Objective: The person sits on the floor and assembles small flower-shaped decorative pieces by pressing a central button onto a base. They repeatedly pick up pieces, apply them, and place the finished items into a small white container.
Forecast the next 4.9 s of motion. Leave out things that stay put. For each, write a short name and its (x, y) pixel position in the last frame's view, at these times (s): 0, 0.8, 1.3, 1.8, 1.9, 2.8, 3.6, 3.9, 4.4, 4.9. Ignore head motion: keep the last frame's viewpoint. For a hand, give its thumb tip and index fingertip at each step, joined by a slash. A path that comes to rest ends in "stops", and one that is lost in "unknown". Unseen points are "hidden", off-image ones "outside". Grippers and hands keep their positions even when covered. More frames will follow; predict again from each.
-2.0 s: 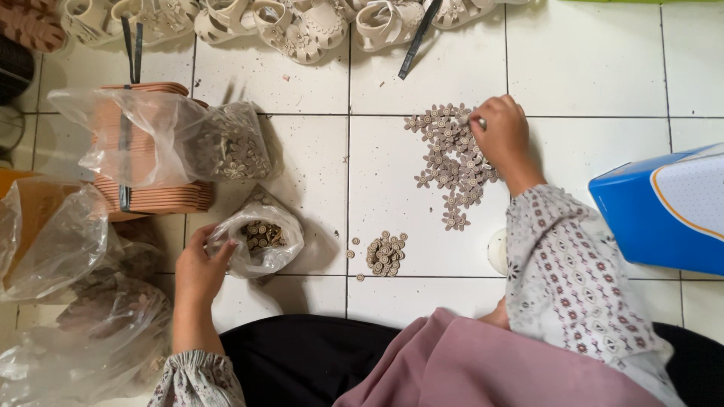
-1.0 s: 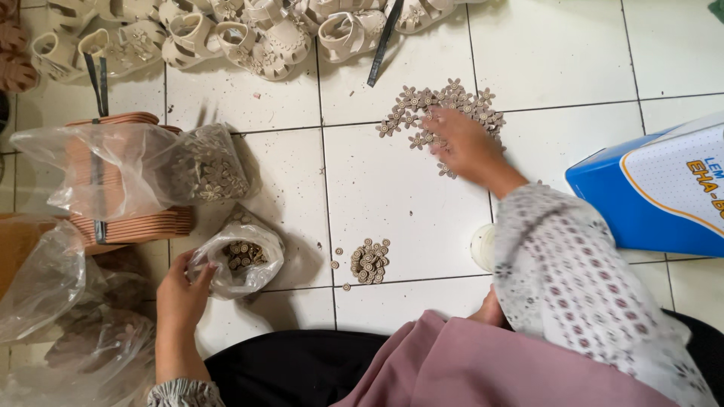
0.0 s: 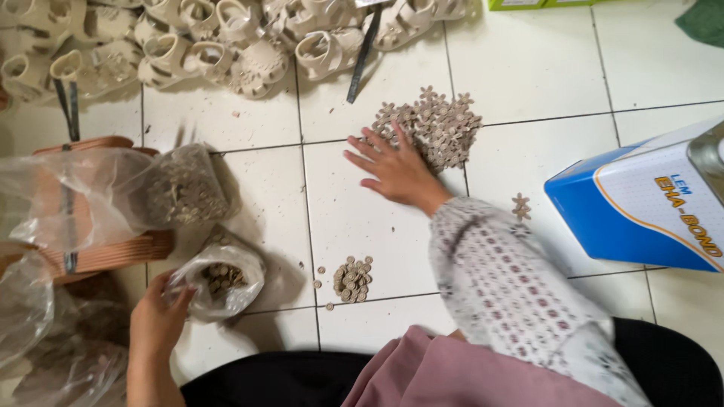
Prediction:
pile of beige assembled flowers: (433, 129) (446, 129) (452, 131) stops
rolled-open plastic bag of buttons: (221, 279) (219, 283) (220, 282) (226, 279) (226, 280) (171, 287) (136, 325) stops
clear plastic bag of pink flower cutouts: hidden hidden hidden hidden hidden outside outside outside (256, 304) (249, 290)
left hand: (195, 286)/(175, 271) (191, 290)/(171, 277) (191, 288)/(174, 278) (191, 286)/(176, 271) (189, 284)/(175, 268) (179, 291)/(130, 281) outside outside (241, 305)/(236, 298) (163, 340)/(183, 335)
right hand: (358, 181)/(345, 148) (396, 110)/(414, 78) (402, 136)/(402, 107) (412, 133)/(413, 105) (416, 133)/(417, 111) (197, 288)/(184, 267) (325, 307)/(315, 286) (332, 288)/(322, 270) (278, 351)/(280, 282) (334, 256)/(340, 261)

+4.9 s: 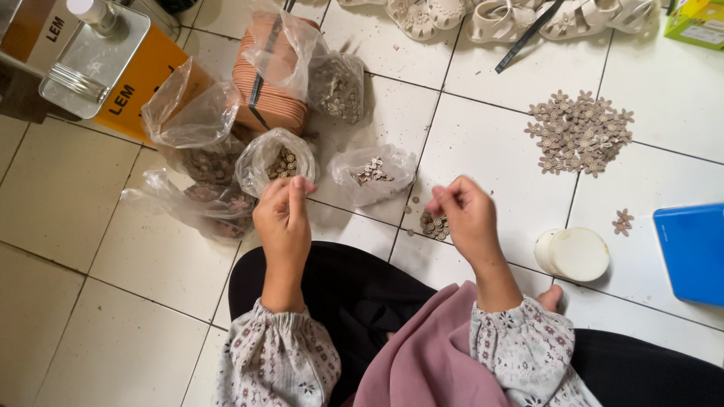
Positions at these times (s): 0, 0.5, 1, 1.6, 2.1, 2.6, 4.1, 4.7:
clear plastic bag of pink flower cutouts: (372, 174) (374, 184) (368, 181) (380, 177) (380, 175) (383, 172) (382, 172) (338, 163)
handful of pink flower cutouts: hidden hidden hidden hidden hidden (363, 170) (459, 153) (378, 195)
left hand: (301, 179)/(310, 186) (358, 177)/(345, 170) (334, 144)/(352, 140) (334, 162)/(339, 151) (365, 200)/(355, 151) (365, 203)/(348, 149) (375, 186)/(398, 138) (351, 195)/(338, 157)
right hand: (437, 187)/(438, 195) (382, 181)/(389, 174) (379, 182)/(378, 160) (427, 158)/(418, 143) (420, 163)/(425, 143) (359, 175)/(365, 157) (462, 163)/(464, 143) (384, 204)/(376, 174)

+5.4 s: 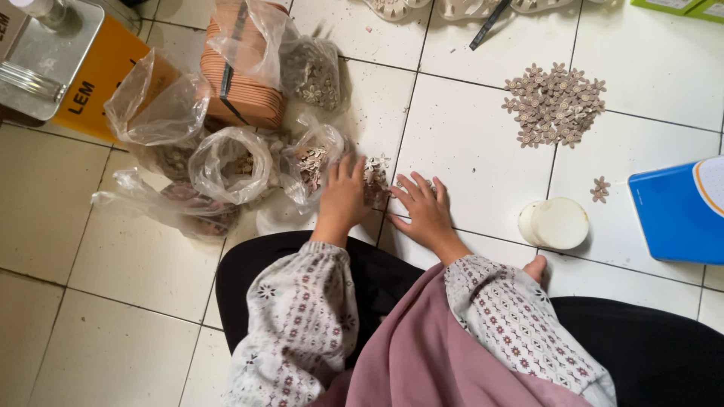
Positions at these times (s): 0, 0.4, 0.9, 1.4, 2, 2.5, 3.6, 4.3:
small bunch of pink flower cutouts: hidden hidden hidden hidden (318, 162) (332, 151) (388, 168) (393, 167)
small pile of round buttons: (415, 203) (416, 208) (423, 197) (431, 200) stops
left hand: (366, 206)/(362, 155) (329, 199)/(313, 157) (301, 195)/(288, 171) (284, 167)/(291, 156) (298, 179)/(294, 167) (299, 180)/(294, 167) (307, 187)/(301, 173) (307, 185)/(303, 172)
right hand: (387, 214)/(387, 183) (396, 213)/(392, 185) (413, 193)/(416, 187) (346, 165)/(341, 149) (319, 165)/(311, 149) (329, 156)/(329, 141) (396, 166)/(393, 157) (399, 160)/(398, 159)

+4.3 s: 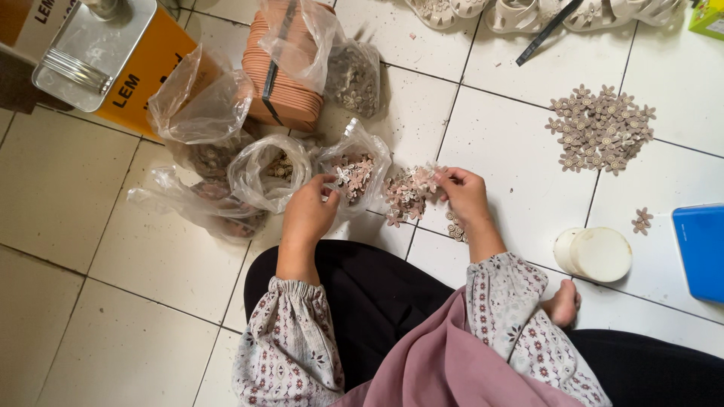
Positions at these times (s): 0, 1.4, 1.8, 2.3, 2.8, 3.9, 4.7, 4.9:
clear plastic bag of pink flower cutouts: (353, 173) (352, 174) (353, 173) (356, 173) (351, 161) (349, 154) stops
small white plastic jar: (585, 252) (585, 252) (585, 252) (585, 252) (585, 252) (518, 236) (494, 238) (482, 211)
round white jar lid: (602, 254) (602, 254) (602, 254) (602, 254) (602, 254) (525, 233) (531, 231) (548, 224)
left hand: (337, 192)/(333, 177) (330, 194)/(327, 184) (330, 195)/(325, 186) (340, 206)/(332, 188) (322, 176)/(323, 166) (450, 248)/(450, 225) (491, 266)/(486, 203) (478, 241)/(460, 178)
right hand: (431, 172)/(430, 171) (431, 173)/(432, 169) (431, 179)/(430, 167) (391, 146)/(390, 135) (374, 113)/(373, 110) (485, 244)/(520, 196) (495, 239)/(511, 189) (513, 237)/(538, 186)

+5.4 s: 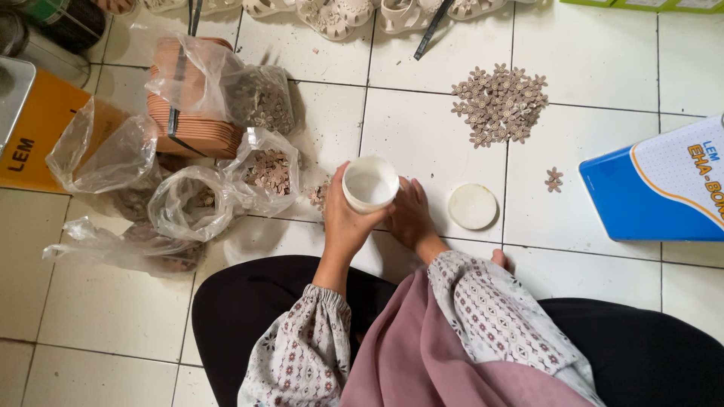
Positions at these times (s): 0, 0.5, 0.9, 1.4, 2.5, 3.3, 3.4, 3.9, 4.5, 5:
small pile of round buttons: hidden (414, 174) (414, 174) (412, 180) (423, 192) stops
small white plastic jar: (370, 185) (393, 238) (388, 248) (399, 234) stops
single pink flower cutout: hidden hidden hidden hidden (351, 181) (334, 191) (331, 191) (359, 211) (373, 199) (375, 196)
left hand: (392, 207)/(346, 163) (391, 269)/(384, 213) (388, 272)/(378, 219) (388, 264)/(386, 205) (345, 184)/(340, 176) (335, 187)/(332, 187) (332, 185)/(329, 184) (355, 214)/(355, 206) (369, 200)/(369, 190) (367, 199)/(370, 190)
right hand: (371, 208)/(373, 175) (401, 168)/(400, 162) (396, 197)/(392, 191) (395, 181)/(391, 169) (455, 198)/(463, 206) (454, 197)/(462, 206) (455, 197)/(463, 204) (432, 250)/(400, 229) (431, 247)/(401, 231) (436, 240)/(401, 226)

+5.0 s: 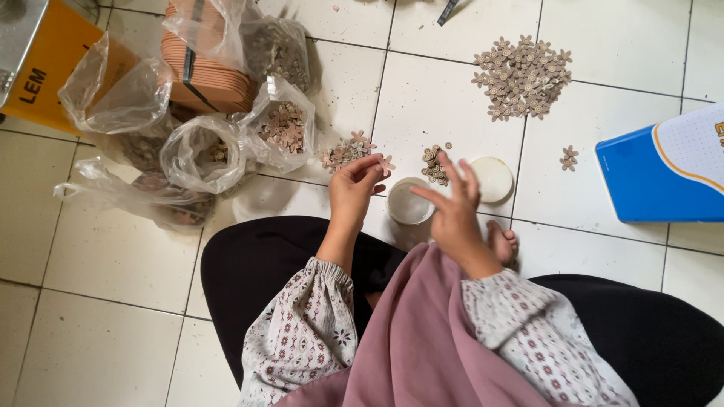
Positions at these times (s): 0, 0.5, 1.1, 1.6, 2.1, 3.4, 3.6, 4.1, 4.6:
single pink flower cutout: (387, 164) (396, 168) (398, 169) (408, 176) (415, 185) (414, 181) (413, 180) (411, 182) (407, 177)
left hand: (379, 166)/(382, 157) (387, 169)/(389, 159) (391, 172)/(389, 161) (399, 178)/(398, 165) (411, 185)/(411, 171) (408, 182)/(407, 169) (408, 182)/(407, 170) (408, 183)/(405, 170) (400, 179)/(398, 165)
right hand: (446, 211)/(411, 195) (450, 217)/(421, 195) (446, 215)/(423, 196) (455, 209)/(432, 186) (446, 208)/(422, 185) (450, 202)/(413, 182) (447, 202)/(413, 184) (439, 208)/(417, 187) (478, 157)/(469, 136)

